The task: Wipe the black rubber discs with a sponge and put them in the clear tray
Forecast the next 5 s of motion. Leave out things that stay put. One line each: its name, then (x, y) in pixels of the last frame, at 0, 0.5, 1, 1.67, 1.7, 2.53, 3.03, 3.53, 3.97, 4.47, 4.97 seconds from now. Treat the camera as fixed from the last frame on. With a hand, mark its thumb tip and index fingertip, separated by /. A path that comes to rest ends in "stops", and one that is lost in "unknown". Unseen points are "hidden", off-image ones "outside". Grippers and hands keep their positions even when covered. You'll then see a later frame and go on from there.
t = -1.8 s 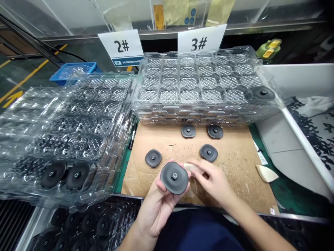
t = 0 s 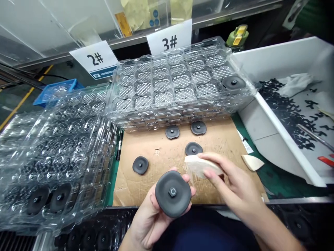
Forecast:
black rubber disc: (173, 194) (162, 187) (154, 182) (141, 184) (143, 185) (146, 200) (158, 197) (156, 193) (154, 190) (153, 184) (146, 187)
cream wedge sponge: (201, 166) (152, 190) (125, 199) (161, 166) (146, 171) (165, 163) (189, 170) (139, 195) (177, 165) (172, 173) (138, 199)
right hand: (203, 174)/(194, 159) (172, 190)/(149, 193) (141, 200)/(125, 196) (161, 175)/(151, 161) (156, 180)/(144, 163) (175, 168)/(161, 162) (190, 177)/(180, 166) (171, 196)/(148, 194) (182, 170)/(169, 163) (176, 183)/(164, 167) (156, 207)/(138, 196)

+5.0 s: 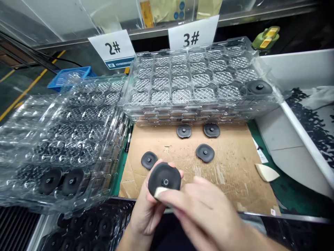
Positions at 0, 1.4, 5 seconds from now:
black rubber disc: (164, 181) (175, 185) hidden
cream wedge sponge: (162, 193) (178, 165) (178, 165)
left hand: (156, 187)/(163, 160) (179, 198)/(154, 161) unknown
right hand: (181, 203)/(162, 190) (190, 186)/(182, 174) (263, 165)/(245, 116)

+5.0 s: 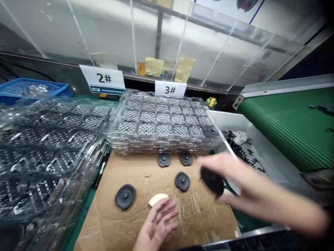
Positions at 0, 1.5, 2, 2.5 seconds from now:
black rubber disc: (212, 180) (155, 215) (169, 219) hidden
cream wedge sponge: (158, 199) (157, 221) (189, 205) (173, 218)
right hand: (222, 188)/(208, 155) (165, 227)/(151, 218) (191, 221)/(177, 211) (182, 230)/(165, 233)

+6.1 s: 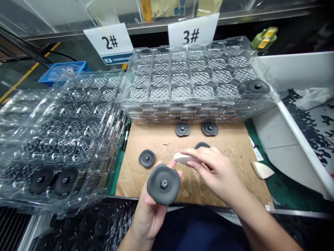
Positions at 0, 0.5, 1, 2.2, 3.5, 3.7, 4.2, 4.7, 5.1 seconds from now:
black rubber disc: (163, 184) (169, 179) (167, 177) (161, 180) (168, 184) (160, 190) (160, 183) (184, 186) (187, 197)
cream wedge sponge: (184, 158) (176, 169) (176, 189) (168, 193) (149, 204) (188, 162) (182, 168) stops
left hand: (151, 193)/(161, 163) (162, 184)/(163, 160) (160, 181)/(162, 159) (156, 182)/(158, 160) (162, 193)/(173, 176) (142, 196)/(160, 169) (140, 187)/(157, 162) (189, 204)/(158, 159) (193, 217)/(187, 179)
right hand: (189, 165)/(178, 157) (195, 182)/(183, 161) (190, 200)/(171, 190) (183, 203)/(165, 191) (173, 206)/(150, 204) (195, 160)/(182, 156) (196, 176)/(185, 170) (205, 183)/(199, 175) (197, 195)/(199, 187)

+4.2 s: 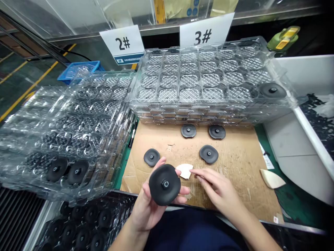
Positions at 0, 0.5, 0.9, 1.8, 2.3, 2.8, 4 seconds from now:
black rubber disc: (165, 184) (189, 190) (191, 201) outside hidden hidden hidden
black rubber disc: (152, 158) (152, 158) (152, 158) (152, 158) (152, 158) (170, 195) (162, 171)
cream wedge sponge: (184, 171) (184, 171) (184, 171) (184, 171) (184, 171) (184, 171) (178, 173)
left hand: (146, 185)/(163, 162) (193, 207)/(165, 160) (196, 222)/(192, 182) outside outside (161, 229)/(160, 232) (151, 172)/(156, 157)
right hand: (200, 180)/(190, 173) (211, 188)/(205, 180) (202, 200)/(204, 192) unknown

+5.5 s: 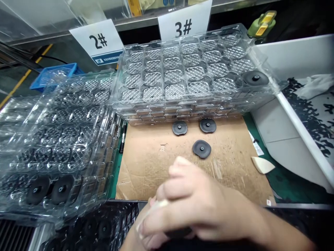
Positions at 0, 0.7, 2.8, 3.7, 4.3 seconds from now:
black rubber disc: hidden (163, 186) (164, 189) (155, 183) (150, 204)
cream wedge sponge: (154, 212) (174, 155) (161, 200) (177, 184) (134, 193)
right hand: (167, 205)/(154, 204) (179, 160)/(173, 153) (190, 207)/(163, 202) (186, 179)/(177, 175) (150, 218)/(132, 199)

